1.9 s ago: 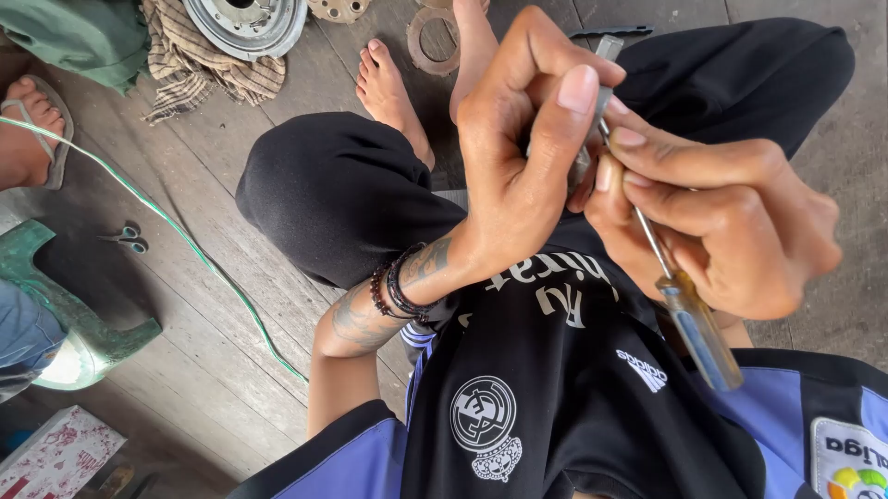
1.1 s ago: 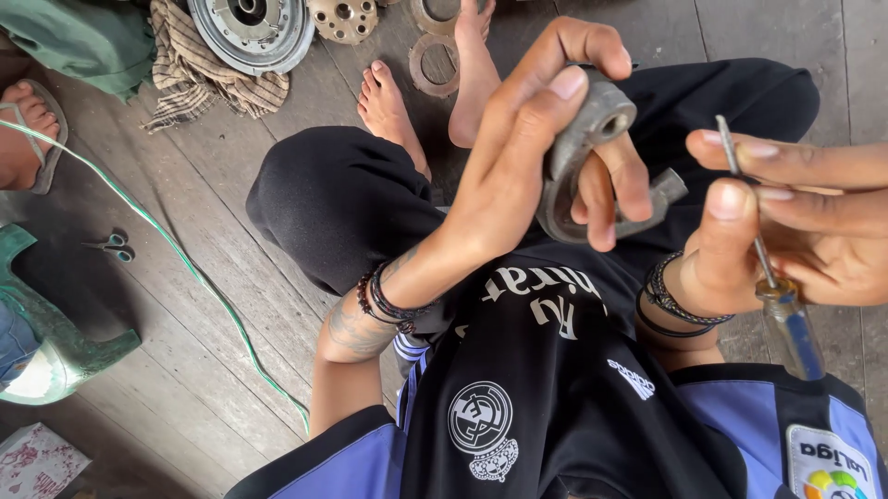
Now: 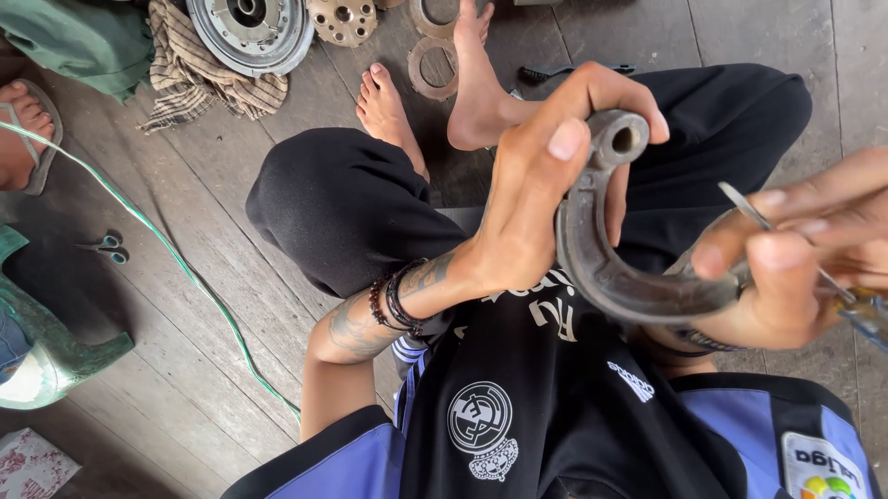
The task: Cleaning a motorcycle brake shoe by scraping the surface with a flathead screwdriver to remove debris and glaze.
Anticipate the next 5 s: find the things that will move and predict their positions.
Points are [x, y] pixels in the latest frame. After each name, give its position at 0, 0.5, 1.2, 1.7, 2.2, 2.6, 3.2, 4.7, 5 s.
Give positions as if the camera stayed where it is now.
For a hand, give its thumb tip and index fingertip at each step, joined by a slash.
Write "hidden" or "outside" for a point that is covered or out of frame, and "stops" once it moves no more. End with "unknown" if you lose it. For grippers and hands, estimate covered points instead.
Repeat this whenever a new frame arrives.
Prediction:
curved gray metal brake shoe: [594, 274] [606, 254] [616, 252] [614, 235] [606, 230] [607, 231] [625, 227] [626, 216] [618, 214]
flathead screwdriver with translucent handle: [827, 280] [749, 307] [751, 311] [714, 306] [698, 291] [700, 291] [748, 293] [728, 284] [695, 273]
left hand: [575, 124]/[657, 135] [627, 156]/[665, 159] [631, 168]/[657, 154] [629, 172]/[650, 137] [646, 181]/[631, 144] [640, 169]/[638, 129] [626, 138]/[656, 146] [625, 130]/[653, 134] [621, 121]/[654, 126]
right hand: [775, 208]/[741, 280] [675, 210]/[732, 213] [668, 211]/[710, 198] [639, 193]/[688, 231] [644, 196]/[687, 220] [650, 201]/[692, 221] [658, 209]/[678, 199] [658, 162]/[672, 194] [635, 160]/[655, 189]

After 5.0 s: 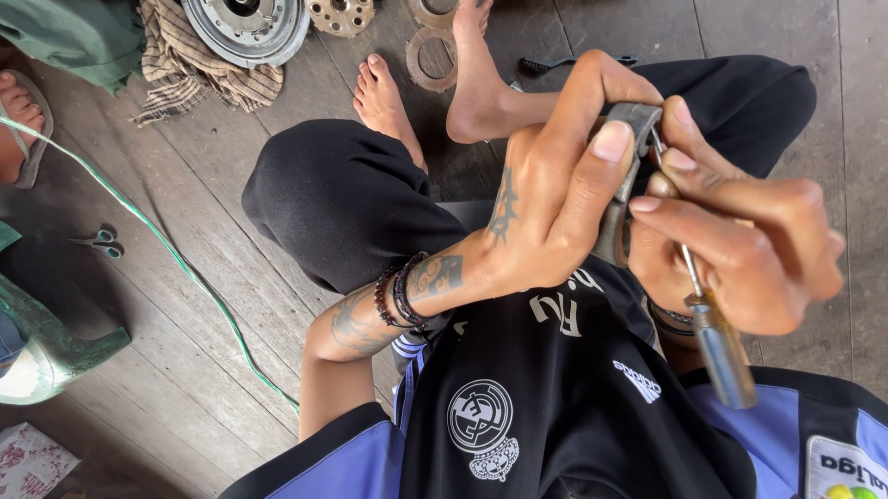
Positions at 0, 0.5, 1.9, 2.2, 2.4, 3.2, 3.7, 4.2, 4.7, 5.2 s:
curved gray metal brake shoe: [615, 219] [611, 220] [636, 153] [635, 148] [638, 150] [618, 224] [599, 248] [588, 255] [583, 256] [577, 258]
flathead screwdriver with translucent handle: [694, 277] [693, 278] [695, 293] [734, 291] [776, 283] [699, 280] [770, 281] [777, 286] [731, 295] [753, 292]
left hand: [617, 124]/[652, 127] [615, 125]/[651, 133] [648, 168]/[647, 134] [641, 161]/[646, 133] [640, 162]/[642, 143] [632, 125]/[647, 143] [633, 136]/[648, 169] [637, 141]/[655, 169] [637, 134]/[638, 174] [639, 140]/[635, 179]
right hand: [632, 160]/[653, 190] [637, 148]/[645, 186] [654, 186]/[679, 206] [662, 192]/[695, 197] [677, 207]/[685, 193] [638, 184]/[649, 200] [693, 200]/[718, 186] [694, 214]/[720, 189] [658, 189]/[659, 209] [667, 203]/[673, 208]

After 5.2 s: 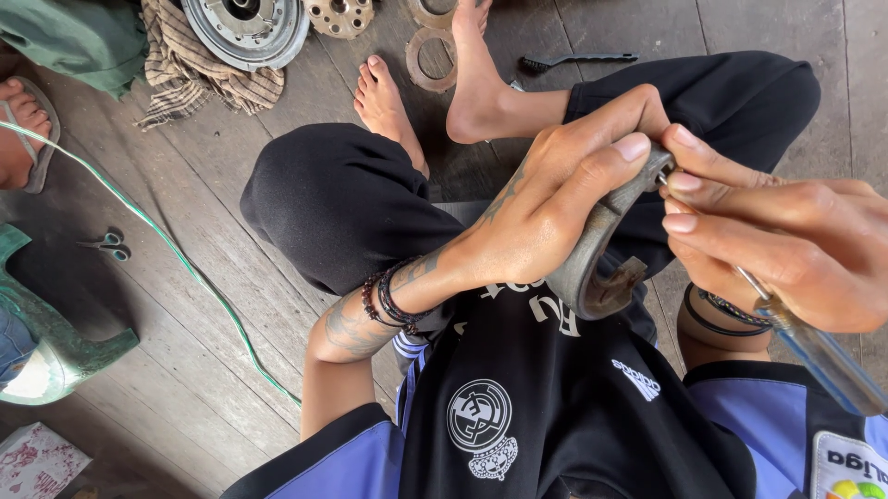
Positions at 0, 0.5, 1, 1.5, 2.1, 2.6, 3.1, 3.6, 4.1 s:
curved gray metal brake shoe: [580, 258] [574, 257] [573, 261] [576, 259] [575, 258] [572, 255] [571, 261] [567, 261] [565, 269]
flathead screwdriver with translucent handle: [760, 291] [746, 293] [756, 290] [764, 289] [761, 287] [705, 282] [776, 284] [732, 284] [764, 290]
left hand: [642, 138]/[639, 177] [641, 133]/[653, 176] [645, 135]/[648, 176] [639, 131]/[638, 173] [636, 132]/[647, 172] [627, 122]/[648, 164] [633, 131]/[646, 173] [633, 127]/[638, 171] [640, 134]/[638, 178]
right hand: [672, 201]/[679, 207] [673, 189]/[671, 206] [673, 200]/[675, 213] [679, 191]/[671, 203] [683, 203]/[685, 205] [673, 178]/[668, 210] [687, 226]/[690, 216] [677, 182]/[664, 204] [692, 202]/[683, 210]

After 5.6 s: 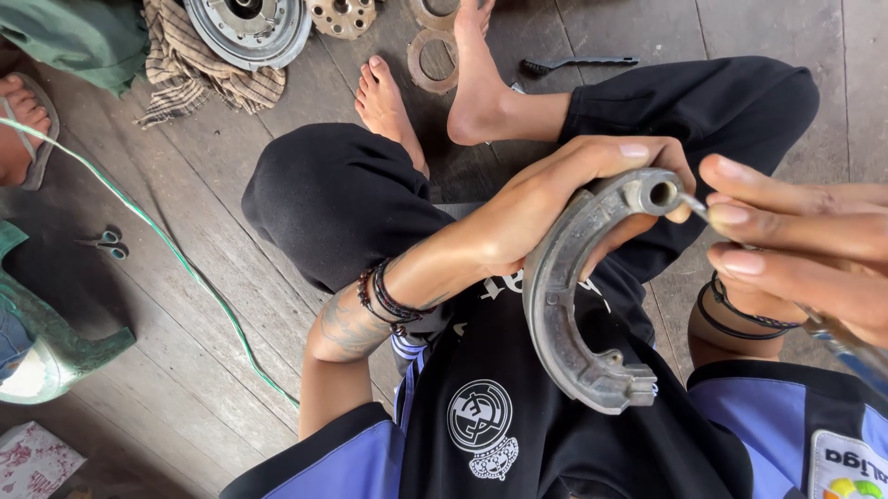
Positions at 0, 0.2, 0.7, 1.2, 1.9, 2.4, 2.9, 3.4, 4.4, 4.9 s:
curved gray metal brake shoe: [549, 294] [557, 283] [572, 263] [576, 263] [582, 262] [580, 262] [582, 264] [583, 263] stops
flathead screwdriver with translucent handle: [802, 308] [793, 296] [726, 280] [762, 275] [752, 295] [737, 306] [757, 312] [824, 290] [790, 297] [754, 297]
left hand: [653, 134]/[674, 217] [650, 133]/[661, 192] [620, 108]/[644, 168] [622, 110]/[660, 159] [627, 125]/[674, 160] [630, 127]/[666, 170] [637, 135]/[668, 179] [643, 130]/[672, 175] [626, 123]/[663, 167] [626, 115]/[664, 157]
right hand: [731, 297]/[727, 244] [705, 238]/[718, 243] [664, 180]/[677, 205] [686, 187]/[698, 191] [697, 214]/[714, 208] [673, 225]/[710, 237] [679, 218]/[703, 242] [789, 291]/[747, 228] [728, 230]/[753, 213] [704, 235]/[727, 221]

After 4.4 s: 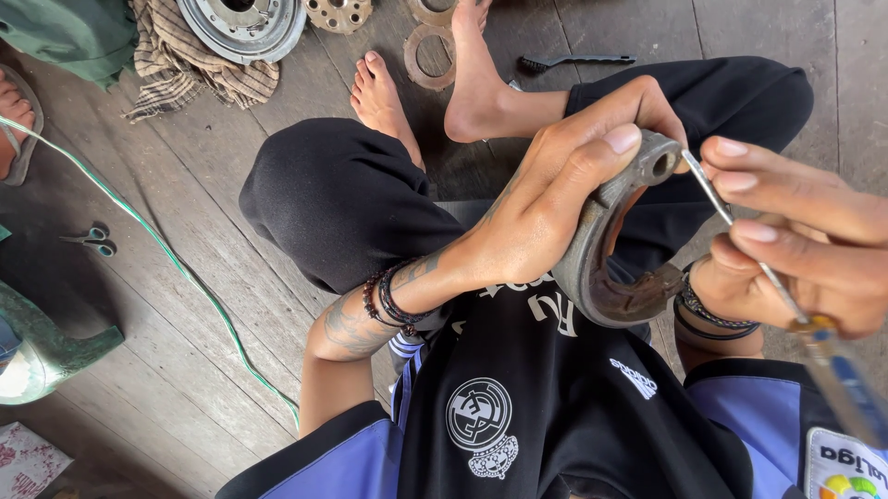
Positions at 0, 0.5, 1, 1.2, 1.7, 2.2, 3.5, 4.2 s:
curved gray metal brake shoe: [583, 261] [584, 257] [590, 238] [591, 239] [588, 239] [596, 236] [649, 196] [650, 195]
flathead screwdriver with translucent handle: [788, 299] [754, 299] [696, 294] [694, 294] [763, 269] [738, 271] [837, 271] [843, 207]
left hand: [634, 124]/[667, 168] [633, 116]/[668, 158] [619, 108]/[656, 147] [622, 109]/[660, 145] [617, 105]/[659, 148] [622, 109]/[649, 145] [673, 199]/[679, 177] [662, 203]/[674, 189]
right hand: [728, 232]/[753, 215] [705, 236]/[727, 223] [661, 204]/[666, 209] [676, 196]/[664, 208] [740, 211]/[768, 191] [668, 197]/[694, 206] [819, 266]/[782, 214] [802, 200]/[773, 200]

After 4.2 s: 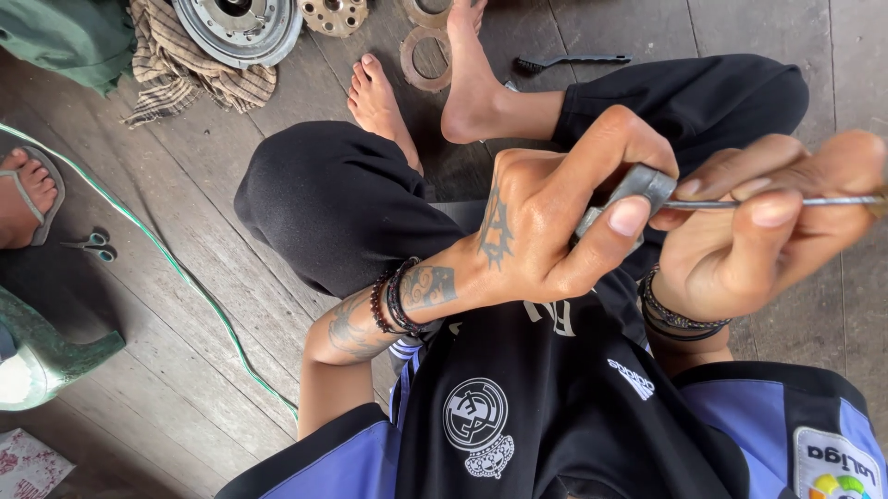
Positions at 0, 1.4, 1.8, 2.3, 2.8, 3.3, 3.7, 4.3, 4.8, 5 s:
curved gray metal brake shoe: [631, 191] [607, 141] [610, 143] [589, 136] [602, 142] [612, 140] [609, 143] [602, 137] [607, 141] [595, 142]
flathead screwdriver with translucent handle: [827, 201] [727, 171] [771, 209] [735, 192] [750, 197] [720, 190] [765, 212] [715, 184] [697, 185] [743, 206]
left hand: [640, 198]/[658, 185] [656, 301]/[664, 207] [659, 278]/[672, 195] [649, 283]/[658, 206] [655, 274]/[656, 200] [634, 261]/[646, 190] [638, 262]/[648, 195] [637, 275]/[649, 196] [628, 264]/[643, 190] [632, 273]/[636, 197]
right hand: [784, 195]/[759, 196] [724, 182]/[695, 202] [740, 210]/[715, 211] [718, 203]/[693, 212] [729, 203]/[702, 214] [718, 193]/[691, 207] [739, 216]/[716, 215] [705, 184]/[690, 203] [712, 173]/[685, 190] [719, 210]/[696, 215]

